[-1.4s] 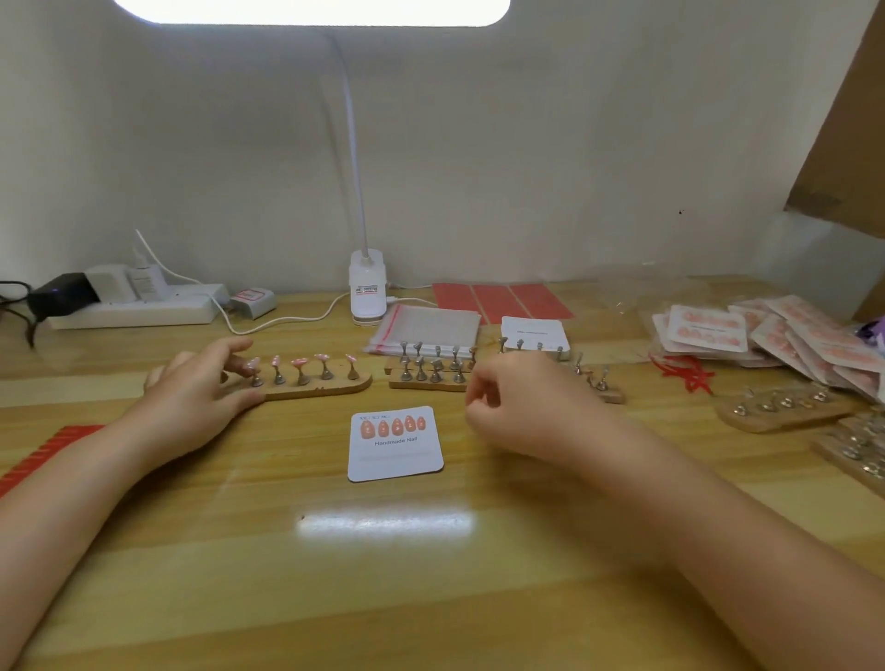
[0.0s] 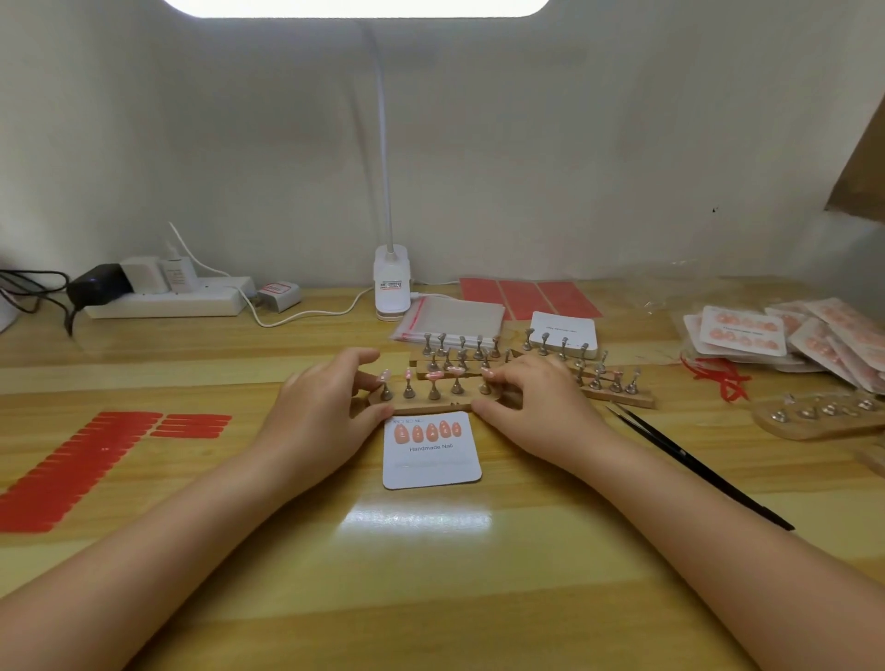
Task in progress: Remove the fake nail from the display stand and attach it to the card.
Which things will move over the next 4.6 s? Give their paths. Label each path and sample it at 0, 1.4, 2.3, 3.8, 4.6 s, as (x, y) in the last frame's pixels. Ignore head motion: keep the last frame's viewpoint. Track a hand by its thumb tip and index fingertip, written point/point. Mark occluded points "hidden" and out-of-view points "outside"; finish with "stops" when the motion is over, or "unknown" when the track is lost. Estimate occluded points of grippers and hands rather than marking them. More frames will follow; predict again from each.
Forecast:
white Handmade Nail card: (430, 450) (430, 450) (430, 450) (456, 411) (481, 327)
large pink fake nail: (386, 375) hidden hidden hidden (415, 342)
left hand: (395, 398)/(380, 340) (382, 384)/(385, 384) (351, 351)/(356, 353) (387, 375)/(393, 379) (414, 355)/(413, 330)
right hand: (471, 393)/(481, 381) (387, 379)/(400, 394) (392, 372)/(426, 392) (447, 448)/(475, 349) (480, 354)/(475, 339)

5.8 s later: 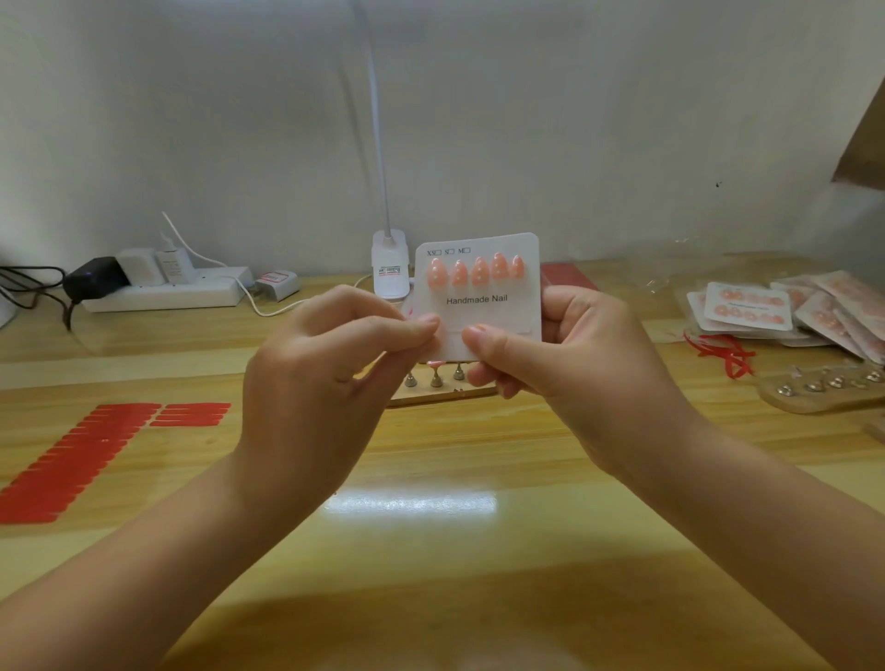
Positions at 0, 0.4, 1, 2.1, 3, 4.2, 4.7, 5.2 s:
white Handmade Nail card: (478, 297) (481, 297) (474, 302) (465, 310) (474, 321) (442, 434) (434, 432) (430, 438)
large pink fake nail: (431, 327) (439, 337) (433, 336) hidden (439, 350) hidden (405, 447) (409, 455)
left hand: (427, 332)/(428, 322) (437, 336)/(437, 318) (430, 333)/(422, 332) (438, 336)/(445, 361) (424, 314)/(419, 319) (430, 453)/(405, 403) (418, 364)/(398, 351) (408, 365)/(420, 343)
right hand: (463, 336)/(466, 318) (467, 335)/(472, 315) (461, 340)/(465, 322) (466, 350)/(460, 328) (471, 357)/(469, 340) (478, 459)/(467, 374) (463, 423)/(447, 393) (458, 384)/(455, 396)

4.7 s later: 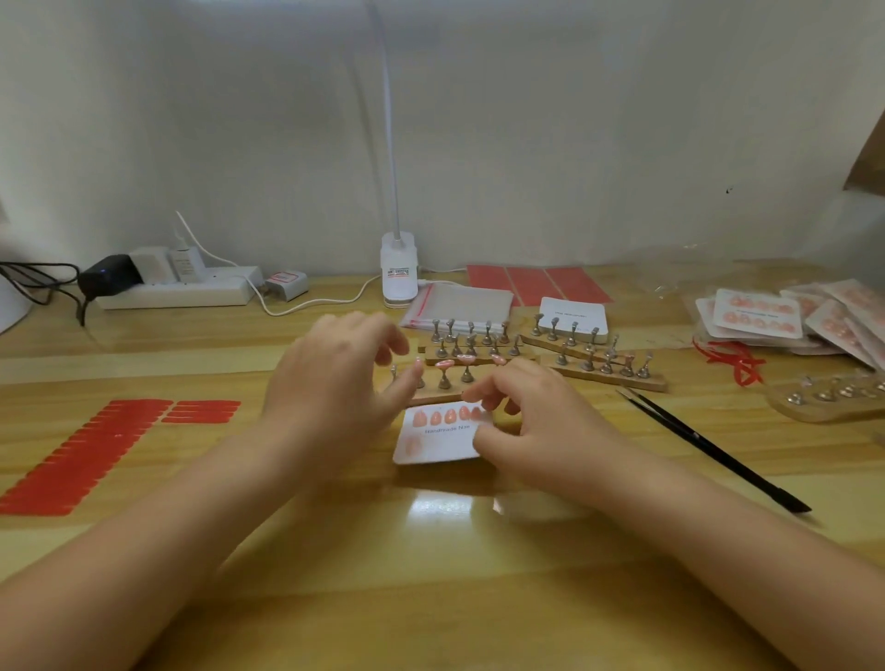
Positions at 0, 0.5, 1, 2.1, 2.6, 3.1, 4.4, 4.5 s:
white Handmade Nail card: (444, 433) (440, 439) (440, 439) (440, 439) (440, 439) (450, 438) (431, 455) (430, 450)
large pink fake nail: (413, 448) (417, 456) (417, 456) (417, 456) (417, 456) (420, 455) (408, 489) (407, 486)
left hand: (427, 365)/(407, 353) (416, 367)/(429, 345) (410, 359)/(421, 349) (390, 332)/(391, 314) (407, 347)/(410, 322) (396, 364)/(385, 350) (397, 374)/(388, 379) (397, 368)/(386, 372)
right hand: (470, 425)/(455, 395) (466, 386)/(464, 398) (415, 356)/(421, 366) (434, 344)/(456, 365) (464, 491)/(458, 388) (454, 473)/(466, 392) (446, 466)/(441, 415) (448, 467)/(447, 414)

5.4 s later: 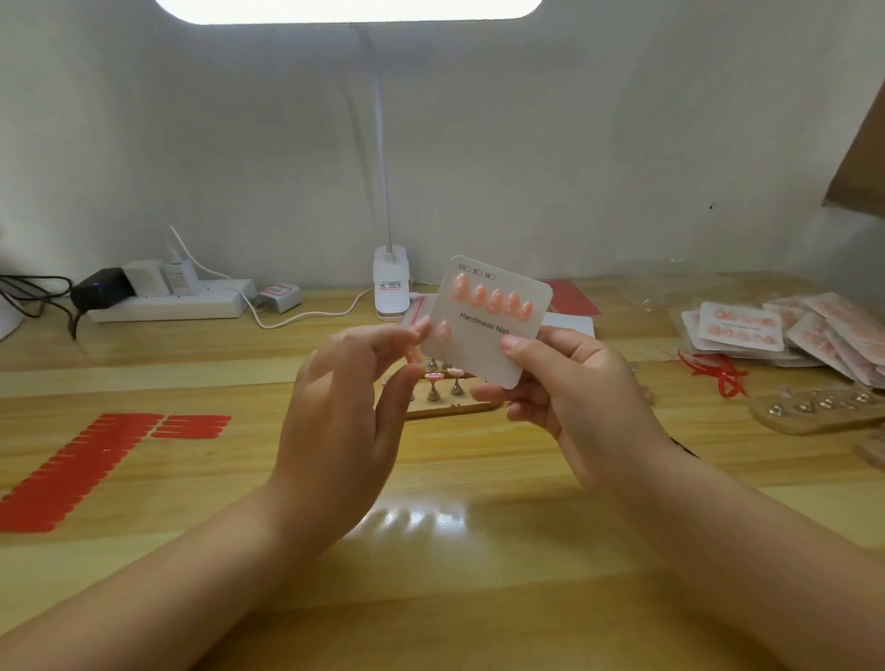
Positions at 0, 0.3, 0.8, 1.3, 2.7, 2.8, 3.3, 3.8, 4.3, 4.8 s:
white Handmade Nail card: (484, 321) (481, 327) (482, 330) (468, 344) (464, 363) (460, 367) (454, 427) (438, 472) stops
large pink fake nail: (442, 335) (441, 337) (442, 341) hidden hidden hidden (426, 464) (410, 494) stops
pink fake nail: (412, 353) (417, 357) (413, 354) (435, 358) hidden hidden (444, 457) (430, 490) stops
left hand: (417, 365)/(417, 342) (421, 366)/(424, 344) (421, 362)/(421, 339) (422, 360)/(427, 336) (429, 369)/(426, 364) (428, 367)/(423, 364) (410, 364)/(382, 309) (402, 373)/(397, 336) (429, 402)/(430, 392) (446, 391)/(449, 364)
right hand: (500, 342)/(489, 333) (497, 344)/(485, 336) (497, 349)/(485, 343) (483, 357)/(468, 363) (481, 372)/(464, 374) (480, 373)/(460, 378) (471, 408)/(463, 431) (452, 436)/(485, 445) (460, 399)/(452, 389) (458, 401)/(444, 393)

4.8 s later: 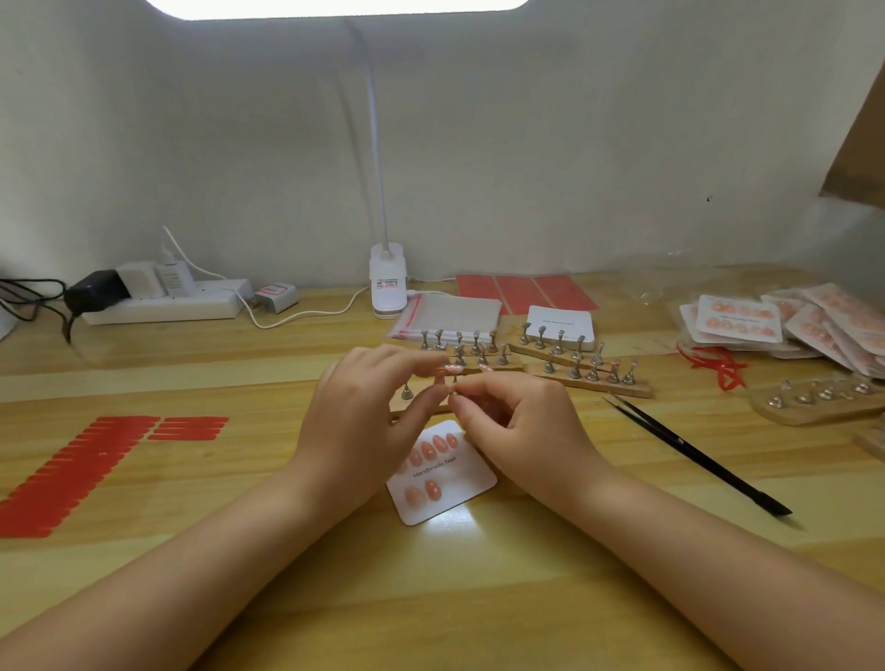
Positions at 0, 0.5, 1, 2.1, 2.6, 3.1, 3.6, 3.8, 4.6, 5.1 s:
pink fake nail: hidden hidden hidden (445, 387) (449, 385) (441, 402) (450, 405) (449, 406) (449, 414) (447, 406)
small metal nail holder peg: hidden hidden hidden hidden (455, 387) (456, 397) (456, 408) (456, 412) (454, 389) hidden
left hand: (445, 388)/(448, 361) (449, 392)/(452, 372) (452, 408)/(445, 381) (440, 400)/(431, 394) (446, 404)/(432, 408) (445, 399)/(427, 413) (447, 401)/(430, 411) (449, 400)/(431, 410) (449, 416)/(432, 420) (445, 405)/(430, 410)
right hand: (457, 398)/(443, 391) (447, 402)/(442, 394) (450, 405)/(438, 397) (453, 398)/(453, 409) (454, 394)/(454, 404) (440, 384)/(440, 398) (448, 385)/(448, 410) (449, 385)/(451, 411) (450, 400)/(453, 412) (496, 363)/(500, 379)

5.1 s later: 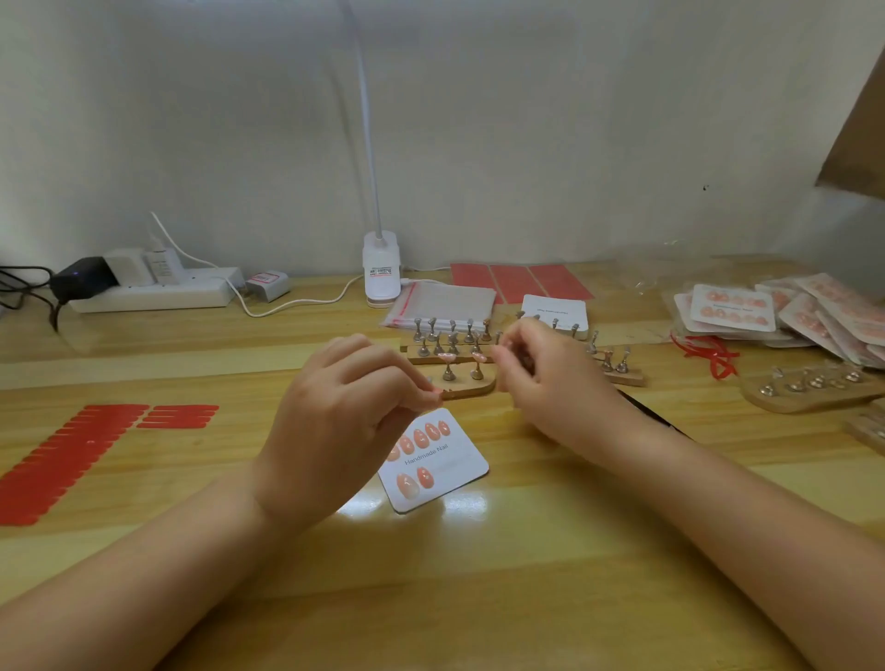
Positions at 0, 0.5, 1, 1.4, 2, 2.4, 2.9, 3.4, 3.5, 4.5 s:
left hand: (436, 392)/(421, 397) (390, 339)/(373, 331) (371, 346)/(358, 341) (374, 344)/(372, 320) (383, 351)/(385, 338) (383, 350)/(385, 335) (375, 345)/(385, 328) (394, 358)/(412, 325) (408, 359)/(425, 329) (445, 388)/(435, 382)
right hand: (488, 351)/(492, 367) (448, 376)/(452, 370) (410, 355)/(419, 358) (415, 355)/(416, 353) (411, 364)/(413, 312) (421, 357)/(413, 350) (412, 367)/(435, 362) (452, 315)/(458, 328) (446, 331)/(449, 345) (449, 382)/(449, 400)

